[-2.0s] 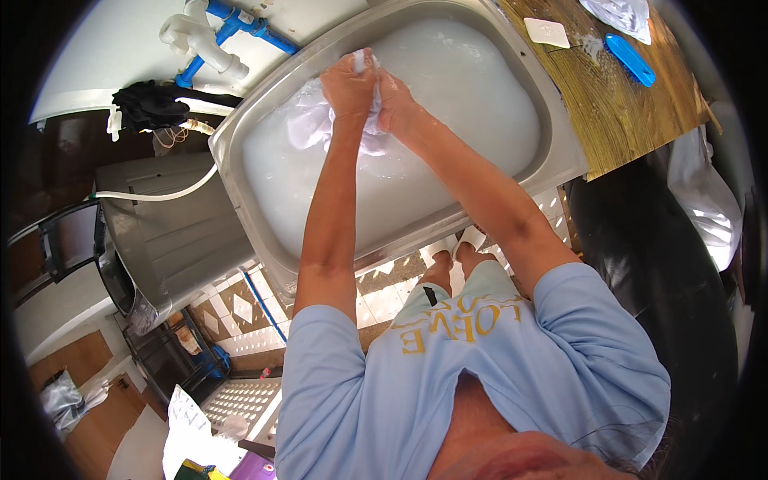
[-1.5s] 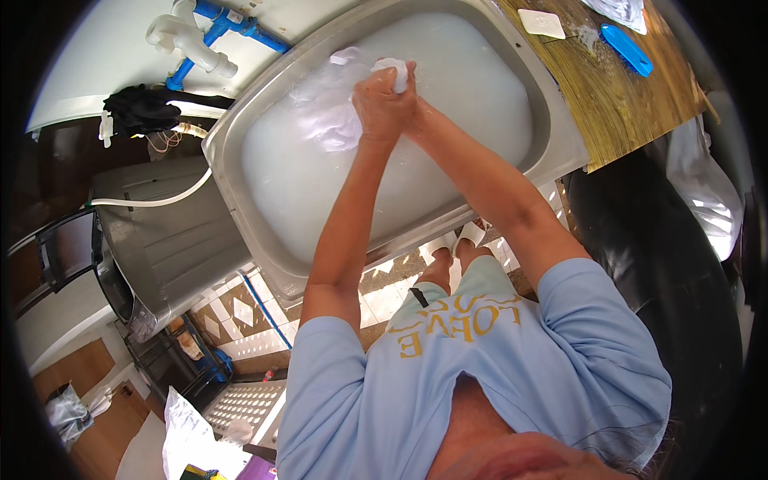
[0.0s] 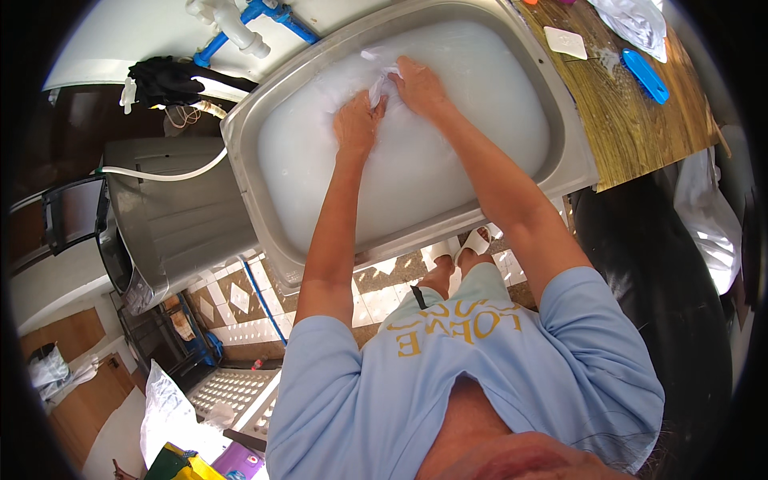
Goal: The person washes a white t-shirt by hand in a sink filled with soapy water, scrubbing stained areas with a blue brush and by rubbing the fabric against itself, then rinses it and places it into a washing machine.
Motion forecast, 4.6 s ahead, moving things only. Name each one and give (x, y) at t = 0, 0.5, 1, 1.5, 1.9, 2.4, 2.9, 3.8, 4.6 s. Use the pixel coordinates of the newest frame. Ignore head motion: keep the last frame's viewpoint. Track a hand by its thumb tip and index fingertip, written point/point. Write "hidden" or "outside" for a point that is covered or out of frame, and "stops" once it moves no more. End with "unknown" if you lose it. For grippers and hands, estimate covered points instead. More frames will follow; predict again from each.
white t-shirt: (377, 88) (371, 91) (342, 103) (343, 108) (353, 114) (369, 112) (370, 95) (365, 94) (363, 99)
left hand: (383, 99)/(368, 103) (350, 69)/(355, 71) (392, 56)/(383, 70) (386, 60)/(377, 79) (387, 54)/(391, 74) (369, 56)/(363, 80) (314, 71)/(344, 80) (336, 83)/(347, 85) (334, 81)/(337, 78)
right hand: (392, 74)/(401, 69) (392, 51)/(369, 62) (390, 58)/(375, 69) (396, 52)/(374, 66) (404, 49)/(384, 62) (401, 54)/(374, 71) (397, 32)/(379, 44) (387, 31)/(361, 41) (374, 49)/(371, 41)

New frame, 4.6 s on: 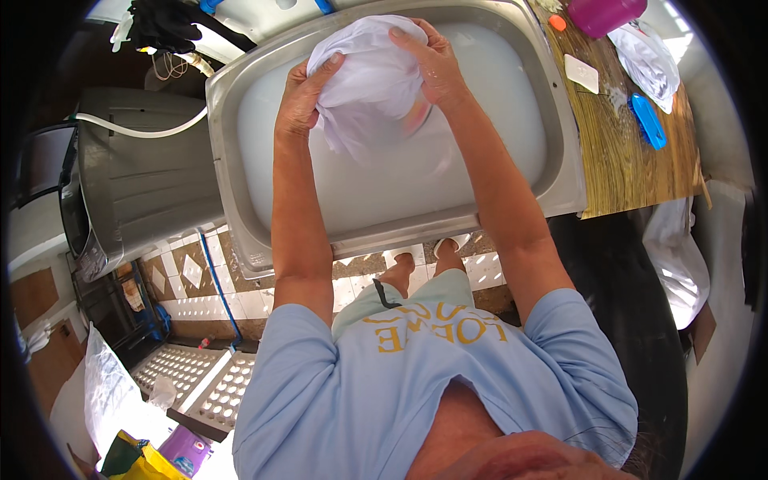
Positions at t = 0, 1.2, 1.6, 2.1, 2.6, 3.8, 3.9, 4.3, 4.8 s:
white t-shirt: (368, 82) (317, 110) (354, 107) (337, 100) (362, 87) (383, 111) (388, 108) (392, 113) (404, 117)
white soap bar: (581, 73) (581, 73) (581, 73) (581, 73) (581, 73) (582, 56) (582, 55) (369, 101) (549, 28)
left hand: (343, 57)/(346, 55) (393, 55)/(376, 74) (350, 48)/(343, 67) (403, 56)/(383, 76) (306, 63)/(316, 69) (362, 85)/(388, 74) (367, 81)/(394, 69) (379, 81)/(406, 70) (391, 87)/(417, 77)
right hand: (394, 33)/(391, 25) (382, 57)/(365, 65) (369, 63)/(358, 73) (381, 62)/(371, 67) (408, 33)/(390, 32) (578, 69)/(565, 43) (582, 64)/(576, 39) (368, 109)/(363, 79) (536, 29)/(537, 17)

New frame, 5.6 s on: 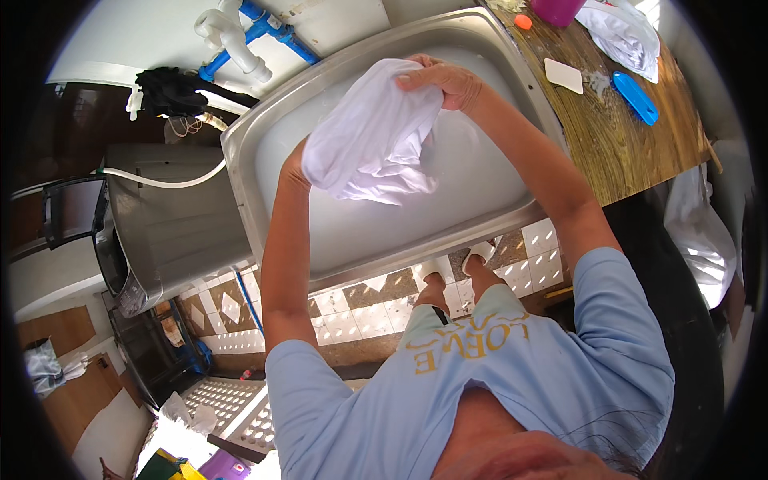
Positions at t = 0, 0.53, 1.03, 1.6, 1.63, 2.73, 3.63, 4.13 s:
white t-shirt: (373, 134) (382, 121) (385, 146) (362, 148) (363, 149) (339, 136) (373, 130) (358, 138)
left hand: (334, 140)/(356, 130) (344, 116)/(340, 90) (372, 143)/(363, 136) (384, 91)/(376, 104) (360, 83)/(357, 98) (402, 89)/(382, 113) (362, 134)/(351, 135) (443, 116)/(429, 120)
right hand: (396, 71)/(381, 80) (444, 50)/(429, 57) (401, 99)/(407, 92) (377, 96)/(369, 99) (373, 99)/(365, 102) (387, 91)/(371, 100) (393, 107)/(402, 95) (389, 86)/(374, 92)

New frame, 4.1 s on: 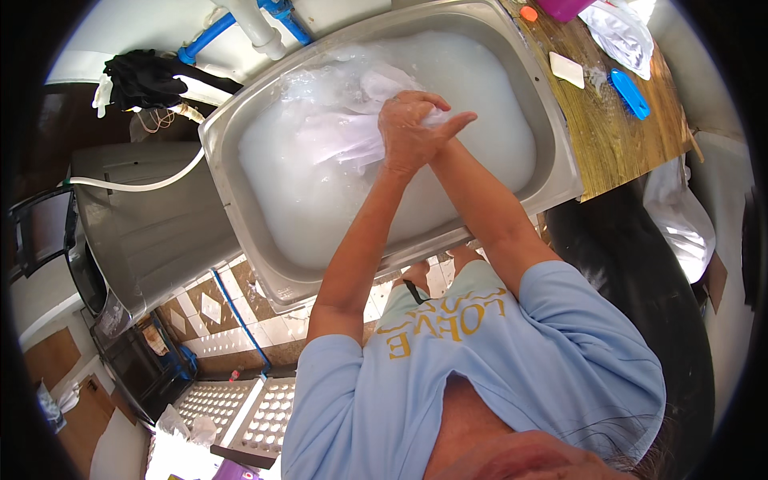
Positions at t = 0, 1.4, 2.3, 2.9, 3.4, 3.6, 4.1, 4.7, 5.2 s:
white t-shirt: (355, 126) (351, 111) (345, 109) (356, 105) (361, 116) (366, 118) (340, 150) (354, 118) (360, 121)
left hand: (454, 106)/(437, 109) (279, 110)/(284, 111) (261, 120)/(262, 119) (302, 113)/(312, 104) (328, 113)/(316, 100) (362, 140)/(341, 106) (442, 123)/(424, 132) (286, 91)/(288, 122) unknown
right hand: (385, 70)/(367, 76) (414, 35)/(389, 37) (405, 57)/(385, 42) (405, 56)/(388, 38) (390, 72)/(388, 57) (386, 91)/(391, 78) (389, 99)/(374, 99) (384, 44)/(365, 51) outside

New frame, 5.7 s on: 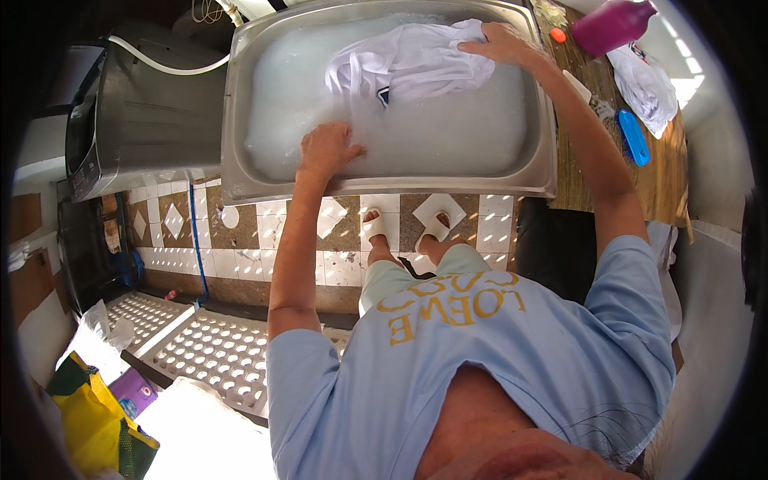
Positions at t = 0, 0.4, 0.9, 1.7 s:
white t-shirt: (406, 62) (380, 71) (391, 65) (344, 64)
left hand: (362, 143)/(339, 143) (315, 32)/(320, 37) (323, 50)/(326, 54) outside/(332, 2)
right hand: (467, 53)/(485, 40) (422, 103)/(417, 88) (379, 94)/(394, 90) (354, 33)/outside

